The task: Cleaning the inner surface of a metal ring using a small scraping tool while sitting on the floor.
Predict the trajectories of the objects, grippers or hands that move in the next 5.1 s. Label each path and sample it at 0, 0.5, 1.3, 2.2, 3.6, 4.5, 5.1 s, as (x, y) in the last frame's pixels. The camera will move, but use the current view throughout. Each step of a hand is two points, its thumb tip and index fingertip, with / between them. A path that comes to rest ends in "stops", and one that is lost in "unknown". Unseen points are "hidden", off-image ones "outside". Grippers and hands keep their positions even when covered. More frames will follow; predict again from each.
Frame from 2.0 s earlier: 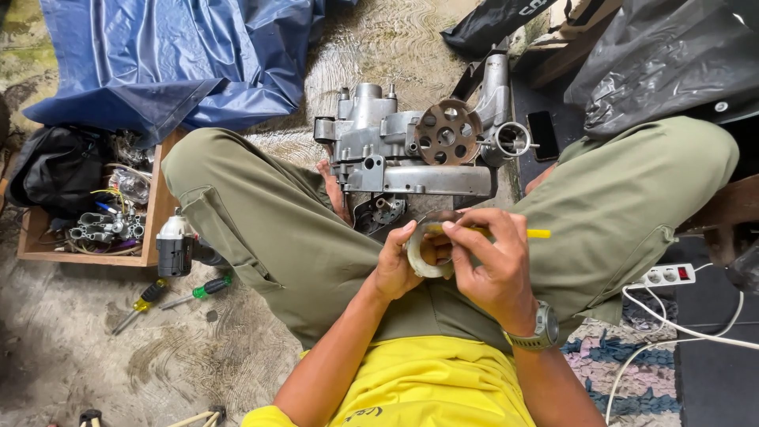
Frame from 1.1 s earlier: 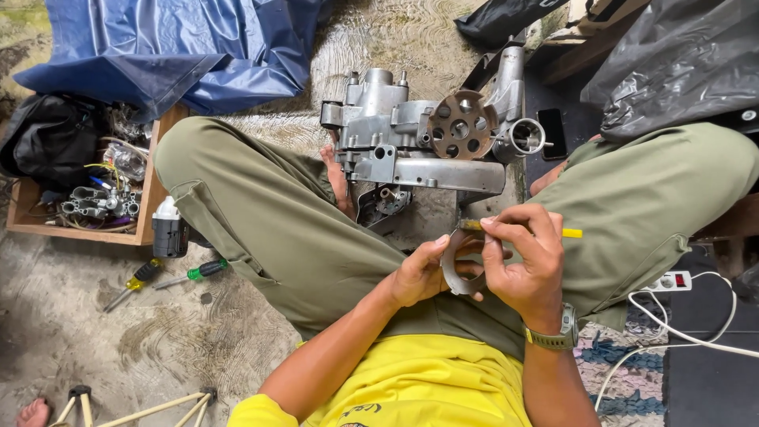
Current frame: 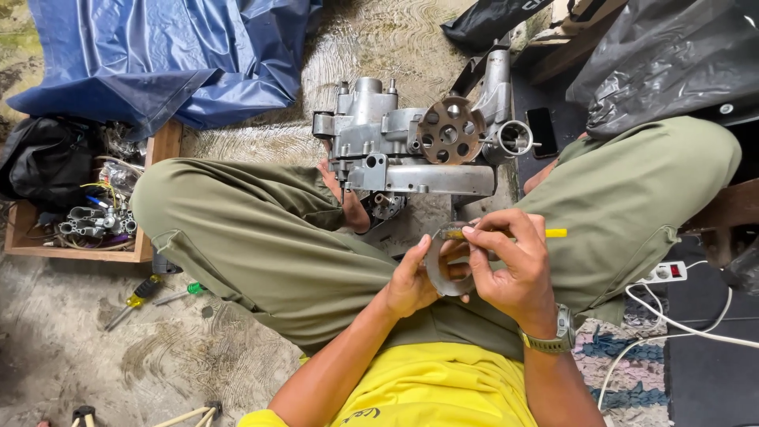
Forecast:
flat metal ring: (454, 259) (447, 251) (437, 245) (437, 245) (434, 249) (435, 253) (437, 255)
yellow-handled scraping tool: (504, 234) (500, 234) (489, 240) (487, 236) (480, 233) (489, 238) (493, 231)
left hand: (419, 237)/(475, 234) (415, 226)/(472, 223) (400, 220)/(467, 233) (412, 221)/(465, 235) (410, 220)/(467, 236) (408, 217)/(472, 235) (418, 222)/(473, 236)
right hand: (472, 237)/(464, 235) (469, 235)/(457, 232) (454, 241)/(442, 238) (453, 237)/(445, 237) (445, 236)/(436, 237) (457, 231)/(448, 221) (448, 226)/(454, 229)

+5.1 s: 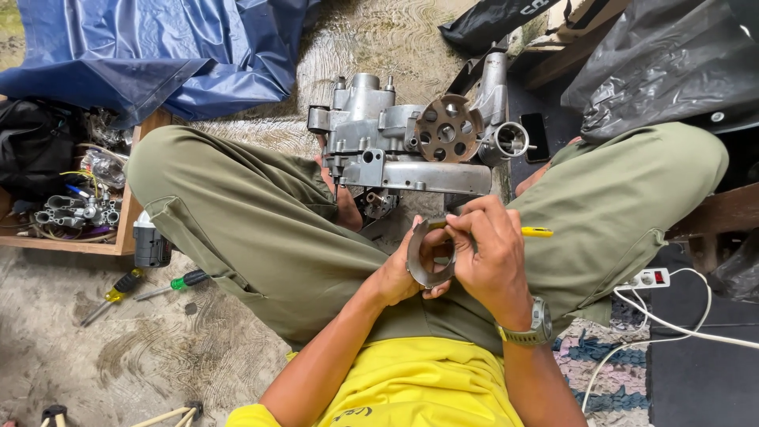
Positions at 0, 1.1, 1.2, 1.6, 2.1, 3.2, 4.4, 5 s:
flat metal ring: (432, 253) (425, 253) (425, 249) (425, 252) (420, 247) (418, 246) (419, 252) (427, 247)
yellow-handled scraping tool: (491, 229) (472, 245) (477, 248) (473, 251) (478, 248) (472, 249) (468, 247) (492, 233)
left hand: (413, 219)/(469, 235) (411, 227)/(456, 257) (408, 220)/(455, 254) (410, 224)/(447, 264) (401, 218)/(442, 256) (396, 221)/(436, 262) (399, 228)/(438, 256) (398, 212)/(469, 243)
right hand: (446, 222)/(452, 226) (429, 234)/(437, 239) (436, 234)/(441, 240) (430, 237)/(435, 244) (434, 234)/(439, 242) (430, 234)/(434, 243) (426, 230)/(430, 242) (474, 217)/(470, 211)

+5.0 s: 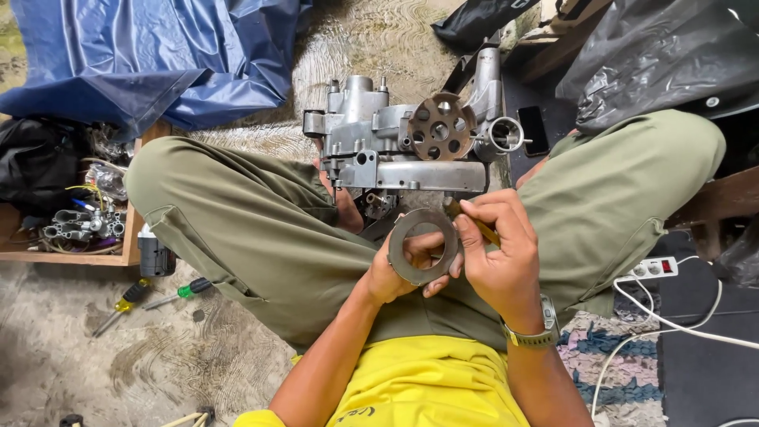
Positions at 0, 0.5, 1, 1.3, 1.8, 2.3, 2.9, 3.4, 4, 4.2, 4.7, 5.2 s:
yellow-handled scraping tool: (484, 229) (470, 237) (469, 227) (466, 224) (472, 219) (469, 221) (472, 221) (467, 223) (468, 223) (456, 231) (467, 227) (476, 222)
left hand: (394, 212)/(466, 239) (396, 215)/(458, 215) (403, 221)/(455, 223) (402, 219)/(454, 222) (401, 222)/(454, 225) (401, 222)/(454, 226) (400, 222)/(453, 225) (398, 223)/(451, 227) stops
right hand: (465, 214)/(461, 208) (430, 228)/(428, 217) (429, 225)/(428, 231) (426, 226)/(426, 231) (432, 224)/(427, 232) (429, 225)/(426, 234) (428, 225)/(424, 235) (426, 225)/(422, 236) (425, 225)/(421, 236) (415, 236)/(410, 244) (422, 229)/(419, 240) (428, 222)/(428, 235)

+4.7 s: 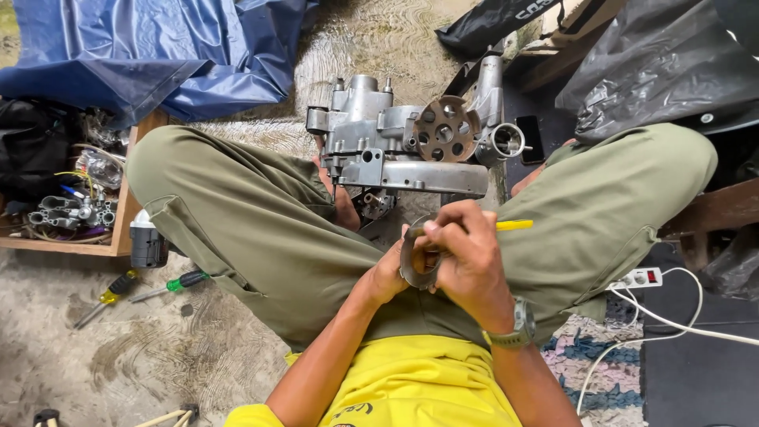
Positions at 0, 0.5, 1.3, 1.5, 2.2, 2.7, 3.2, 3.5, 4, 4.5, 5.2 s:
yellow-handled scraping tool: (472, 229) (481, 224) (464, 237) (487, 225) (487, 229) (468, 235) (475, 229) (475, 232) (463, 242) (471, 231) (480, 232)
left hand: (402, 223)/(454, 232) (400, 225)/(451, 235) (399, 226)/(451, 237) (398, 227)/(450, 239) (399, 227)/(450, 240) (399, 226)/(450, 239) (400, 221)/(450, 237) (405, 221)/(448, 243) (408, 219)/(440, 249) (414, 222)/(444, 227) (407, 225)/(455, 235)
right hand: (428, 229)/(425, 240) (434, 222)/(433, 235) (422, 235)/(418, 246) (442, 221)/(440, 233) (441, 221)/(438, 236) (424, 229)/(423, 243) (432, 225)/(429, 236) (428, 234)/(425, 245) (421, 243)/(419, 252) (432, 227)/(430, 235) (431, 228)/(431, 234)

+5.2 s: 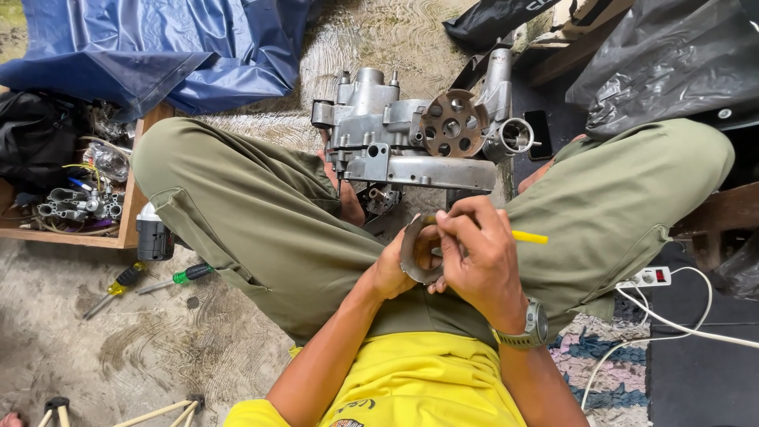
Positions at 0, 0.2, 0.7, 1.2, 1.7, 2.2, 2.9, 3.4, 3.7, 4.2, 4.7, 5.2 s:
yellow-handled scraping tool: (486, 229) (477, 236) (463, 247) (464, 247) (474, 242) (477, 242) (485, 225) (471, 233) (474, 232) (489, 227) (467, 232) (482, 226)
left hand: (412, 221)/(460, 232) (413, 221)/(461, 233) (412, 220)/(460, 234) (413, 220)/(460, 237) (414, 219)/(462, 238) (409, 219)/(448, 246) (411, 220)/(457, 246) (413, 219)/(454, 256) (415, 222)/(453, 255) (410, 218)/(455, 255) (410, 217)/(456, 251) (408, 216)/(457, 246)
right hand: (436, 225)/(436, 231) (430, 231)/(431, 238) (422, 238)/(426, 249) (419, 238)/(422, 248) (428, 229)/(432, 241) (432, 229)/(436, 240) (437, 222)/(442, 234) (425, 235)/(428, 244) (427, 233)/(430, 242) (439, 226)/(441, 236) (423, 234)/(426, 245) (432, 227)/(435, 236)

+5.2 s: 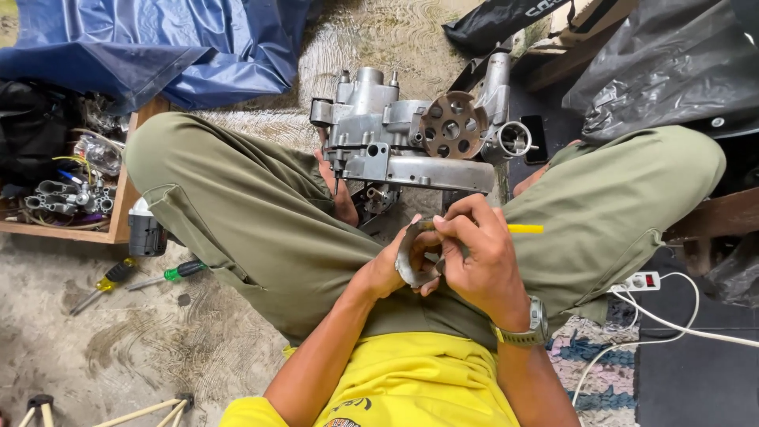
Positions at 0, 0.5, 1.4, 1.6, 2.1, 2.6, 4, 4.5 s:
yellow-handled scraping tool: (482, 227) (465, 233) (466, 232) (476, 232) (506, 217) (516, 216) (472, 229) (487, 227)
left hand: (406, 215)/(454, 246) (404, 214)/(454, 243) (407, 218)/(458, 249) (407, 217)/(461, 245) (398, 207)/(471, 228) (374, 202)/(461, 216) (402, 217)/(453, 211) (400, 222)/(445, 206)
right hand: (432, 226)/(434, 236) (421, 235)/(422, 243) (422, 232)/(422, 241) (428, 231)/(426, 239) (497, 214)/(500, 211) (505, 208)/(508, 202) (434, 219)/(433, 227) (447, 214)/(445, 224)

